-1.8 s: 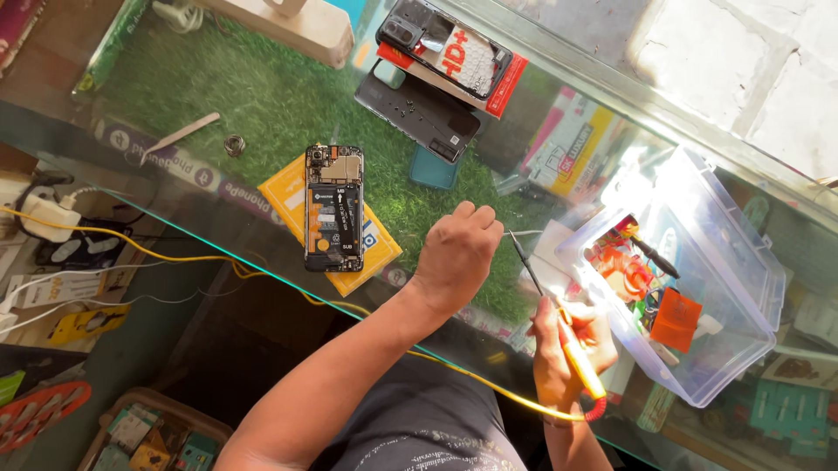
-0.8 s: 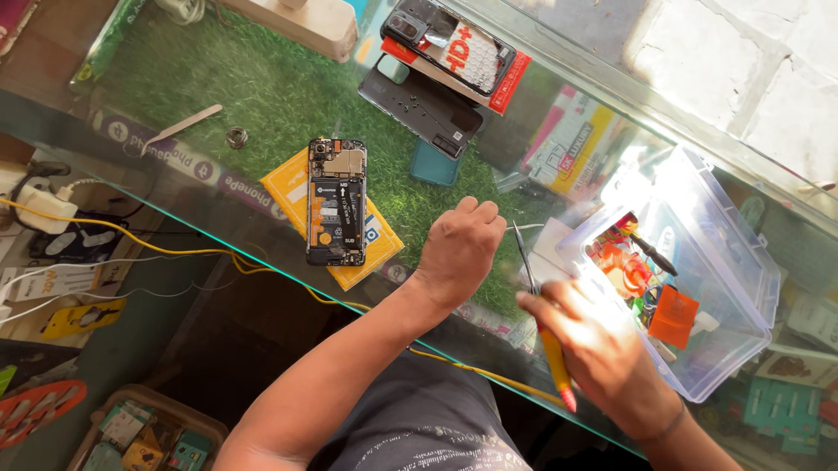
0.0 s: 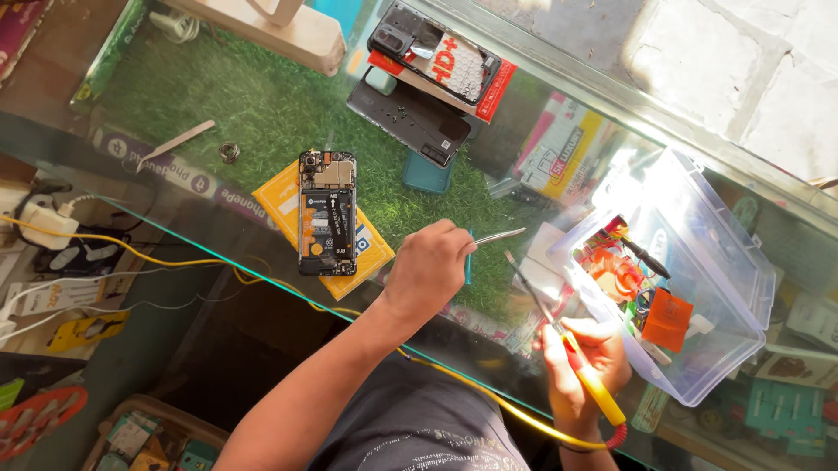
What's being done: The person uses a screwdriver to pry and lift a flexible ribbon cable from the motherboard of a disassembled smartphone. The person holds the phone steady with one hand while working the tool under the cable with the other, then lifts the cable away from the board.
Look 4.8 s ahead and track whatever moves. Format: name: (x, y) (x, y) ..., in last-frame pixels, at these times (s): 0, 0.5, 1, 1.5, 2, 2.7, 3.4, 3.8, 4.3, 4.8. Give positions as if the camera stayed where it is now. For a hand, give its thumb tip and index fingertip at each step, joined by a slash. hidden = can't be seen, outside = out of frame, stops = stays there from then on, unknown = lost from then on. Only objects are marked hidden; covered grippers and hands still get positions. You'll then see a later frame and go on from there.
yellow-handled soldering iron: (568, 343) (559, 325) (567, 343) (548, 354) (519, 345) (519, 347) (565, 390) (620, 343) (516, 353) (527, 382)
thin bent piece of silver wire: (498, 237) (498, 252) (501, 251) (503, 258) (505, 256) (505, 256) (503, 252) (472, 232) stops
left hand: (472, 246)/(465, 250) (469, 260)/(472, 260) (463, 275)/(469, 274) (467, 280)/(471, 280) (465, 281)/(469, 282) (465, 280)/(469, 281) (468, 275)/(468, 271) (436, 257)/(436, 228) (302, 248)/(306, 231) (295, 251)/(306, 237)
right hand: (551, 332)/(569, 326) (555, 320)/(565, 323) (556, 328)/(568, 335) (525, 341)/(544, 335) (524, 367)/(517, 343) (523, 372)/(505, 343) (548, 367)/(551, 357) (604, 354)/(617, 348) (534, 339)/(506, 347) (544, 373)/(517, 371)

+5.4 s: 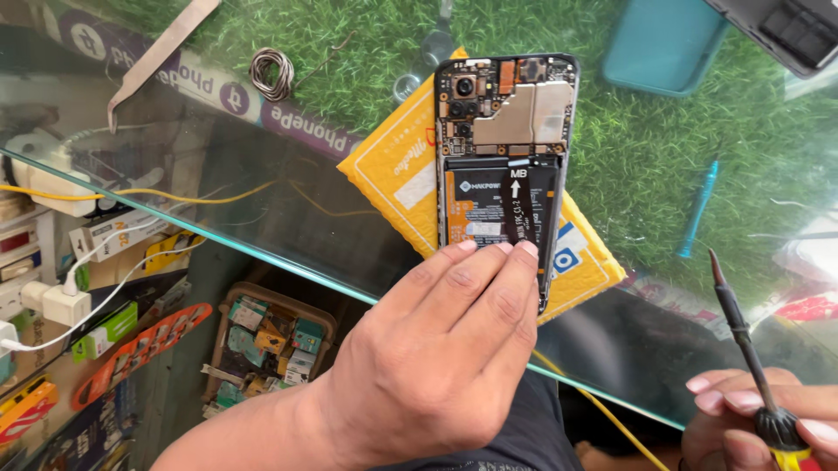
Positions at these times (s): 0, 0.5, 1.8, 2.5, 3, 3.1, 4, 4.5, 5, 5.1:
yellow-handled soldering iron: (775, 424) (762, 421) (754, 418) (750, 416) (744, 406) (744, 406) (765, 414) (779, 419) (777, 425) (775, 425)
black ribbon cable: (520, 218) (520, 218) (520, 218) (520, 218) (520, 218) (520, 218) (497, 222) (550, 122) (549, 228) (543, 234)
disassembled smartphone: (501, 186) (502, 186) (505, 188) (507, 188) (515, 186) (518, 179) stops
left hand: (519, 321)/(522, 277) (550, 336)/(529, 292) (549, 324)/(530, 283) (538, 327)/(542, 285) (551, 343)/(553, 301) (549, 345)/(550, 304) (439, 202)/(431, 196) (519, 45)/(499, 28) (545, 254)/(517, 165) (536, 247)/(514, 202)
right hand: (756, 439)/(817, 413) (730, 427)/(801, 413) (722, 425)/(795, 413) (713, 423)/(789, 404) (705, 421)/(772, 391) (704, 422)/(773, 391) (726, 420)/(780, 395) (752, 421)/(781, 407) (751, 437)/(785, 412) (750, 434)/(771, 414)

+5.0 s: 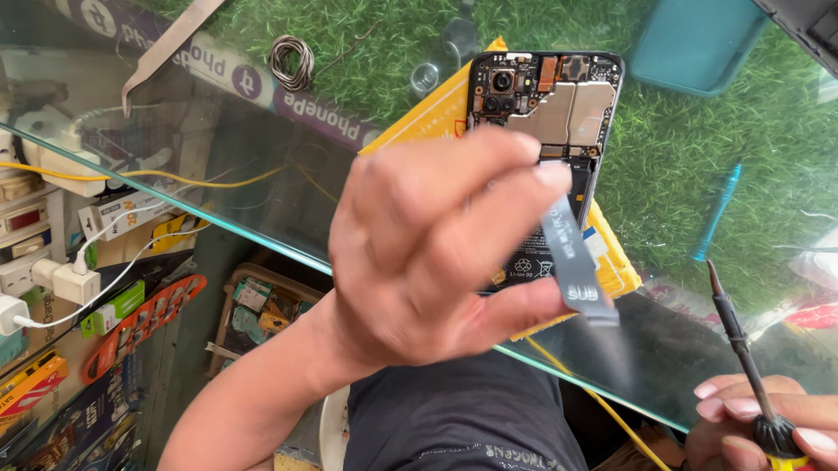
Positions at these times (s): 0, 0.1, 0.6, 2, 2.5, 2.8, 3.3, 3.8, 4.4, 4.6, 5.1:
yellow-handled soldering iron: (774, 432) (772, 431) (770, 430) (758, 423) (751, 421) (755, 426) (762, 435) (776, 443) (790, 450) (797, 451) (790, 444)
black ribbon cable: (567, 242) (559, 247) (554, 245) (551, 235) (459, 213) (418, 177) stops
left hand: (562, 269)/(541, 184) (552, 259)/(535, 219) (545, 201)/(512, 206) (548, 132)/(548, 142) (421, 167)/(416, 135) (426, 148)/(399, 108) (498, 325)/(527, 311) (493, 325)/(525, 312) (499, 325)/(526, 308) (499, 328)/(523, 308) (500, 341)/(521, 310)
right hand: (747, 442)/(783, 420) (747, 439)/(768, 420) (745, 439)/(795, 419) (717, 427)/(788, 403) (715, 424)/(776, 404) (718, 427)/(779, 402) (727, 434)/(752, 412) (748, 449)/(809, 439) (776, 464)/(780, 432) outside/(812, 438) outside/(815, 439)

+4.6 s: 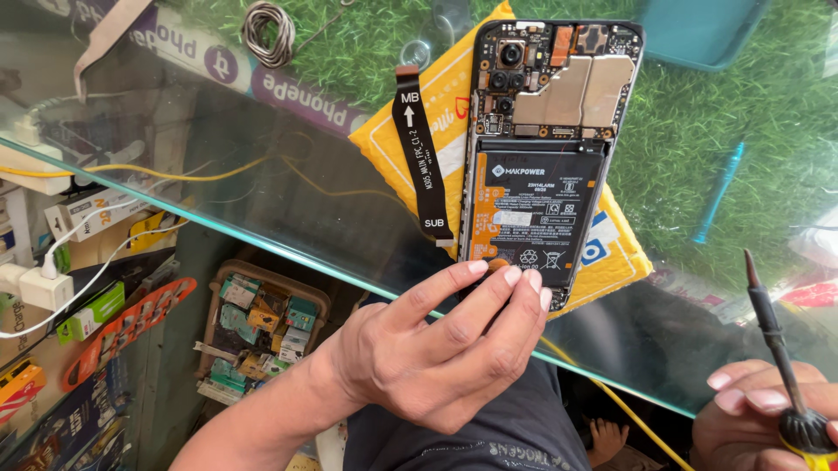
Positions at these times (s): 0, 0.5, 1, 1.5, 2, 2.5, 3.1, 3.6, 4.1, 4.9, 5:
yellow-handled soldering iron: (801, 429) (795, 423) (792, 424) (788, 423) (778, 420) (775, 421) (772, 424) (766, 424) (764, 422) (754, 421) (754, 421)
left hand: (510, 321)/(535, 299) (512, 335)/(534, 301) (503, 329)/(526, 302) (507, 322)/(500, 313) (496, 312)/(509, 296) (515, 334)/(525, 294) (532, 332)/(538, 295) (530, 304)/(530, 278) (541, 317)/(540, 286) (535, 298)/(533, 275) (532, 295)/(529, 275)
right hand: (796, 465)/(816, 415) (796, 463)/(820, 417) (794, 459)/(827, 416) (794, 447)/(808, 407) (767, 448)/(810, 411) (766, 451)/(809, 410) (765, 448)/(800, 406) (777, 428)/(760, 399) (758, 441)/(776, 407) (776, 417)/(733, 397) (780, 417)/(737, 396)

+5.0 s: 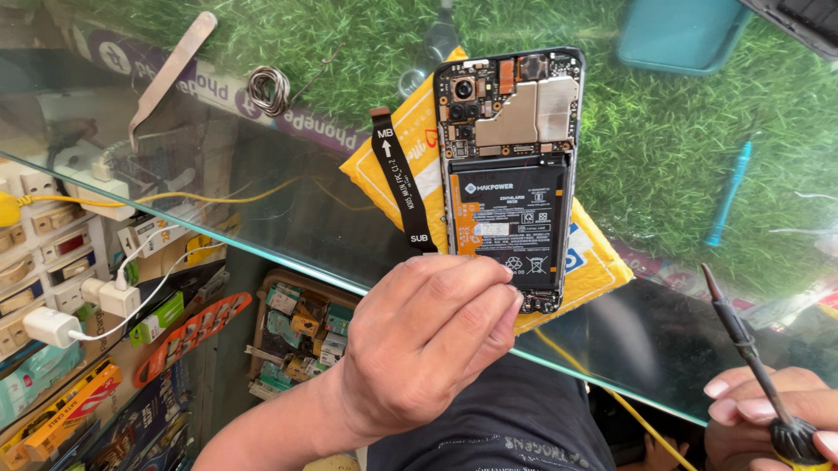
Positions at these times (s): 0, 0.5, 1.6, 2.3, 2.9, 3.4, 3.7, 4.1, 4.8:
yellow-handled soldering iron: (790, 436) (787, 435) (790, 436) (718, 372) (672, 354) (681, 354) (681, 351) (688, 361) (806, 451)
left hand: (513, 305)/(506, 286) (507, 330)/(526, 290) (530, 330)/(531, 300) (506, 344)/(524, 292) (509, 331)/(524, 287) (518, 332)/(527, 294) (517, 325)/(525, 293) (512, 335)/(521, 301) (514, 325)/(529, 297)
right hand: (819, 432)/(770, 409) (816, 426)/(760, 407) (805, 446)/(783, 408) (567, 354)/(628, 366) (545, 327)/(581, 342) (548, 334)/(593, 350) (546, 335)/(593, 350) (550, 346)/(599, 352) (707, 463)/(779, 443)

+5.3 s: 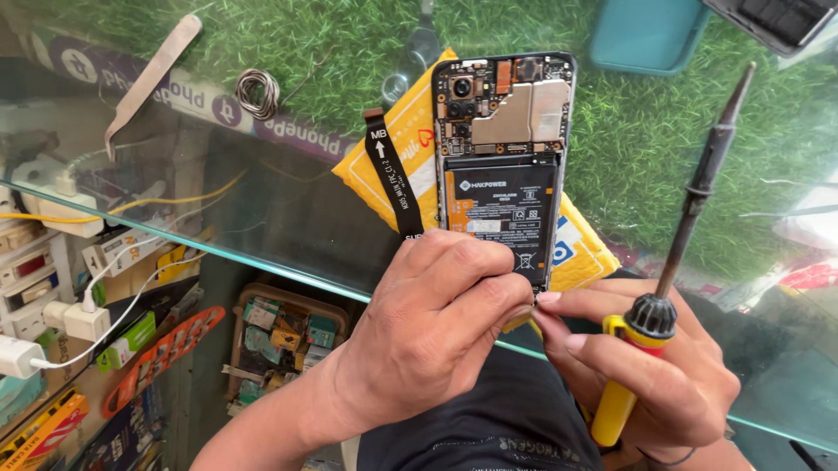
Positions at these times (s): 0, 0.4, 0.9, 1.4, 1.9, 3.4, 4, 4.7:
yellow-handled soldering iron: (651, 318) (648, 313) (654, 315) (651, 315) (650, 307) (797, 394) (836, 382) (800, 310)
left hand: (518, 316)/(525, 289) (508, 318)/(523, 292) (505, 316)/(521, 286) (510, 315)/(520, 286) (516, 311)/(524, 286) (519, 318)/(526, 282) (521, 320)/(527, 283) (519, 308)/(523, 269)
right hand: (546, 330)/(596, 338) (537, 327)/(589, 332) (545, 330)/(592, 335) (540, 327)/(590, 329) (542, 324)/(590, 326) (791, 432)/(765, 394) outside/(809, 382) (803, 389)/(789, 341)

